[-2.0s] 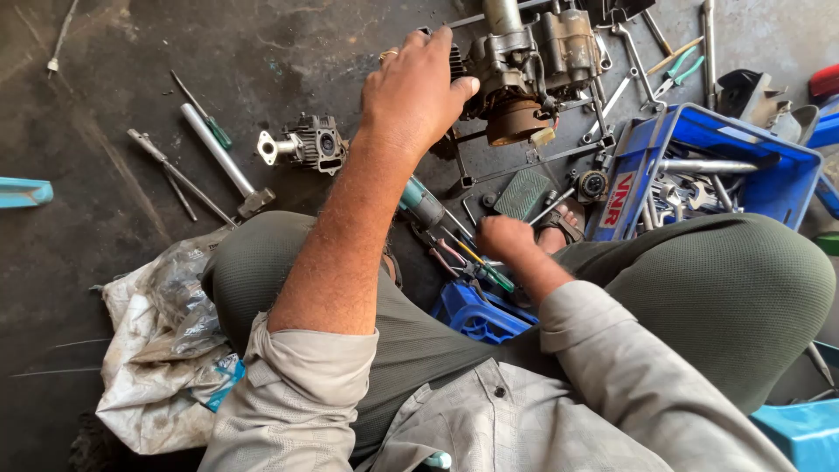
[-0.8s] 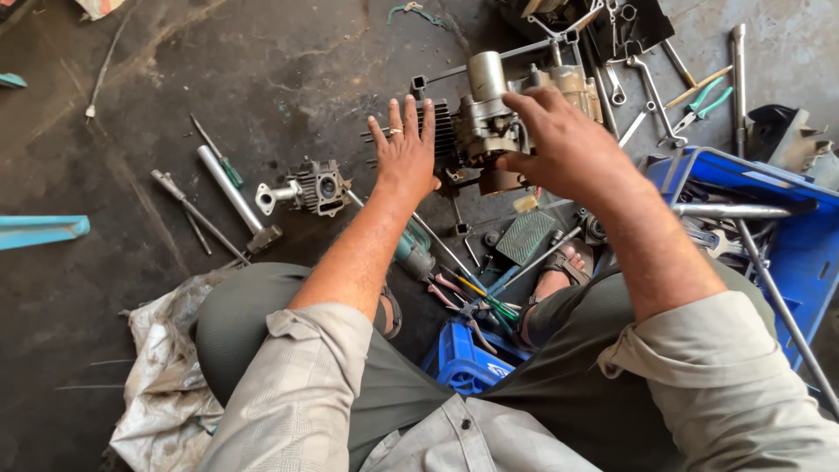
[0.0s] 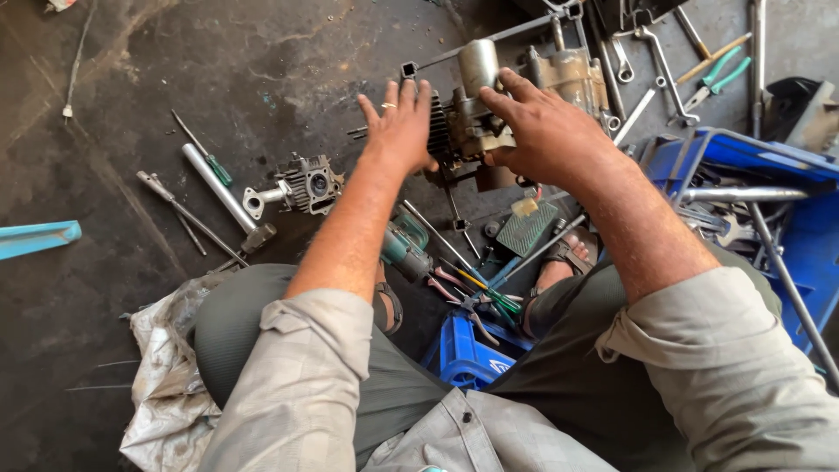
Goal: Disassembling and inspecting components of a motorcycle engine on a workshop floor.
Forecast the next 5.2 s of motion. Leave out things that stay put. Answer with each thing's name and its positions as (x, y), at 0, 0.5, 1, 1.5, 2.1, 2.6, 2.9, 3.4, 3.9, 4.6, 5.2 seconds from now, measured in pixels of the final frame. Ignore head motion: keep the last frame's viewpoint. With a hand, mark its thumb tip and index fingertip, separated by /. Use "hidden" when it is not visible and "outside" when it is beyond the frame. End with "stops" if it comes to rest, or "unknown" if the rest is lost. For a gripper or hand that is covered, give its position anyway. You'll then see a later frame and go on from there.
motorcycle engine on metal stand: (496, 121) (494, 96) (480, 94) stops
steel deep socket: hidden hidden hidden hidden hidden hidden hidden hidden hidden (654, 146) (554, 246)
left hand: (433, 171)/(422, 79) (444, 185)/(436, 104) (429, 241)/(421, 172) (424, 230)/(408, 167) (430, 228)/(421, 170) (450, 230)/(444, 169) (447, 233)/(444, 176) (446, 229)/(434, 176) (443, 229)/(430, 177) (386, 197)/(371, 201) (347, 183)/(361, 197)
right hand: (491, 165)/(484, 88) (560, 149)/(578, 60) (587, 183)/(608, 116) (557, 188)/(572, 123) (666, 155)/(688, 105) (649, 145)/(649, 109) (611, 159)/(615, 154) (603, 160)/(600, 164) (607, 150)/(611, 147) (656, 148)/(670, 149) (557, 269)/(559, 242)

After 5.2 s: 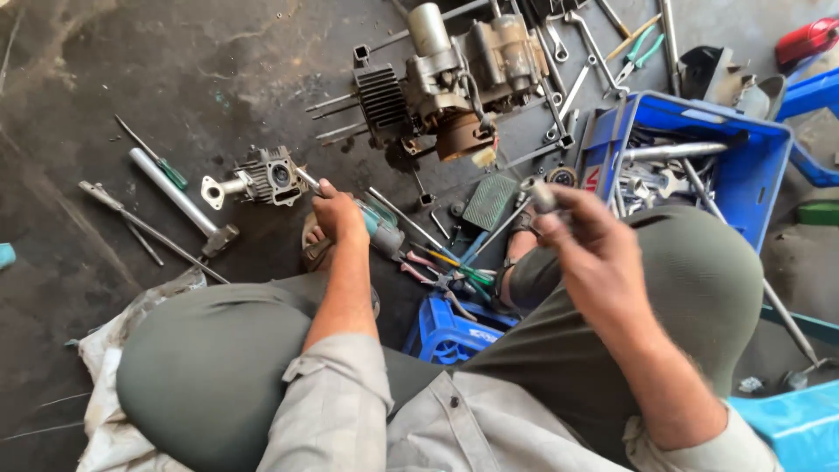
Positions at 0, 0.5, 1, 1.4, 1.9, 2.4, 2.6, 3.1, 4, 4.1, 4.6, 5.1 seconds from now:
teal cordless impact wrench: (380, 229) (380, 229) (380, 229) (380, 229) (380, 229) (380, 229) (368, 210) (363, 218) (395, 225) (404, 231) (421, 275) (515, 217)
long chrome socket: (311, 181) (292, 202) (317, 144) (510, 236) (535, 226) (715, 112) (621, 119) hidden hidden hidden hidden hidden
steel deep socket: (541, 197) (519, 214) (504, 218) (544, 193) (489, 190) (330, 200) (330, 201) (323, 192) (342, 216) (349, 222) (361, 269) (369, 175)
left hand: (324, 180)/(339, 195) (304, 203)/(311, 212) (318, 178)/(312, 177) (537, 234)/(517, 221) (498, 203)/(478, 180) (357, 186)/(331, 205) (366, 180)/(326, 203) (367, 188)/(319, 208) (380, 204)/(354, 221) (386, 209)/(357, 230) (405, 257)/(377, 256) (391, 159)/(394, 175)
right hand: (547, 217)/(546, 193) (501, 229)/(498, 219) (500, 218)/(513, 194) (535, 182)/(507, 196) (554, 182)/(520, 193) (684, 109)/(680, 115) (598, 118)/(610, 114) (562, 136)/(555, 133) outside unknown

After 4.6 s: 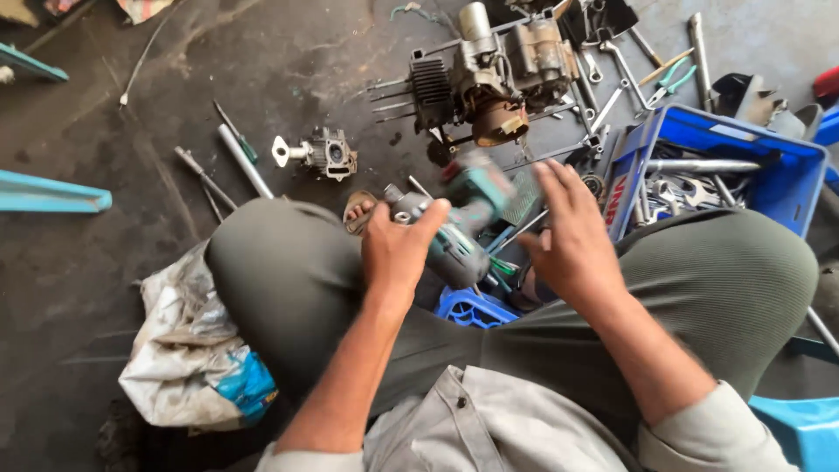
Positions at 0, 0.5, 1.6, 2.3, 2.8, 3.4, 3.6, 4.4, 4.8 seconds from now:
teal cordless impact wrench: (452, 236) (540, 189) (517, 176) (478, 203) (472, 193) (462, 192) (458, 193) (457, 173) (453, 165)
steel deep socket: (401, 218) (416, 137) (438, 137) (416, 158) (437, 152) (433, 155) (427, 158) (435, 157) (436, 152)
left hand: (442, 206)/(415, 213) (438, 121)/(438, 141) (439, 119)/(444, 127) (425, 153)/(436, 165) (453, 162)/(455, 170) (448, 161)/(441, 165) (442, 165)/(415, 164) (440, 130)/(416, 66) (441, 127)/(416, 67)
right hand: (529, 229)/(547, 163) (501, 209)/(516, 192) (479, 211)/(481, 212) (476, 233)/(472, 198) (437, 220)/(442, 208) (427, 222)/(426, 220) (426, 226)/(433, 218) (423, 200)/(418, 210) (419, 193)/(414, 198)

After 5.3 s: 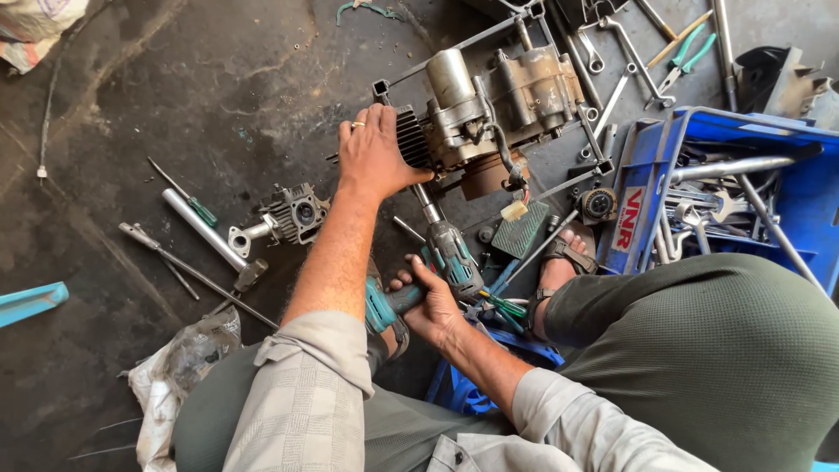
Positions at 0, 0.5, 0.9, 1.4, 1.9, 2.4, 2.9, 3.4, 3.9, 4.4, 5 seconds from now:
teal cordless impact wrench: (446, 265) (445, 267) (446, 266) (452, 263) (456, 262) (439, 266) (432, 279) (426, 287) (405, 318) (407, 328) (415, 370)
steel deep socket: (425, 202) (426, 203) (426, 203) (428, 201) (427, 203) (422, 202) (420, 212) (419, 217) (390, 254) hidden hidden
left hand: (428, 176)/(390, 111) (428, 178)/(392, 111) (429, 177)/(390, 105) (396, 191)/(398, 198) (411, 181)/(418, 181) (413, 182)/(418, 183) (411, 184)/(418, 185) (407, 194)/(418, 194) (385, 220)/(389, 223) (391, 241)/(395, 244) (430, 278)/(453, 269)
right hand: (416, 257)/(408, 260) (414, 258)/(412, 270) (417, 259)/(409, 262) (418, 262)/(401, 263) (423, 270)/(412, 261) (431, 290)/(435, 261) (426, 300)/(445, 248) (430, 315)/(441, 255) (402, 373)/(413, 284) (404, 361)/(418, 298) (423, 393)/(416, 350)

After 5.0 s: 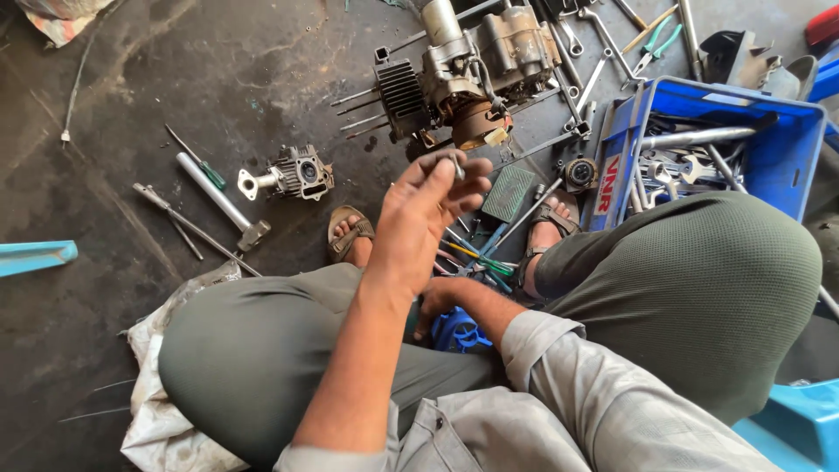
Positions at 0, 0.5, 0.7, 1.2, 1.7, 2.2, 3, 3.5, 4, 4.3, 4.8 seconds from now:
small steel bolt: (458, 168) (475, 228) (478, 241) (469, 210) (446, 195) (435, 192) hidden hidden hidden hidden hidden
small black chain roller: hidden hidden hidden hidden hidden hidden hidden hidden hidden (424, 164) (482, 184)
left hand: (441, 165)/(460, 160) (459, 235)/(473, 213) (456, 251)/(472, 218) (465, 219)/(462, 208) (451, 204)/(437, 205) (431, 184)/(422, 192) (414, 155)/(417, 157) (414, 155)/(415, 159) (413, 154)/(414, 157) (428, 160)/(424, 163) (489, 195)/(473, 173)
right hand: (419, 339)/(413, 308) (422, 342)/(411, 318) (419, 340)/(409, 316) (402, 278)/(397, 259) (457, 184)/(443, 195) (446, 188)/(439, 190) (757, 56)/(714, 74) (707, 71)/(671, 77) (706, 69)/(678, 71) (764, 94)/(745, 94) (676, 55)/(673, 54)

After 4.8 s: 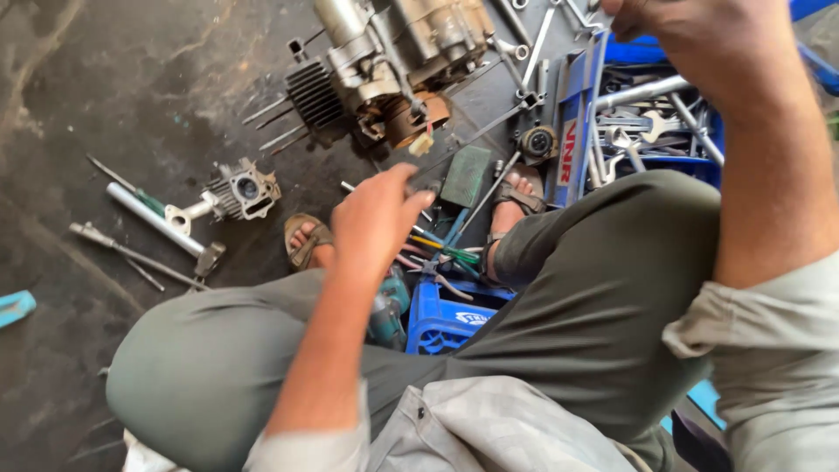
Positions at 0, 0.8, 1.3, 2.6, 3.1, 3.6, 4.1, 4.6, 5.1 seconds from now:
left hand: (431, 197)/(413, 172) (357, 217)/(349, 177) (363, 208)/(350, 168) (388, 234)/(370, 216) (320, 197)/(287, 148) (302, 138)/(277, 73) (302, 109)/(296, 98) (255, 128)/(251, 125) (249, 117)/(235, 108)
right hand: (628, 1)/outside (541, 104)/(542, 104) (539, 102)/(542, 102) outside (427, 113)/(402, 23) (419, 88)/(397, 8) (400, 111)/(382, 35) (407, 113)/(389, 36) (409, 110)/(390, 34)

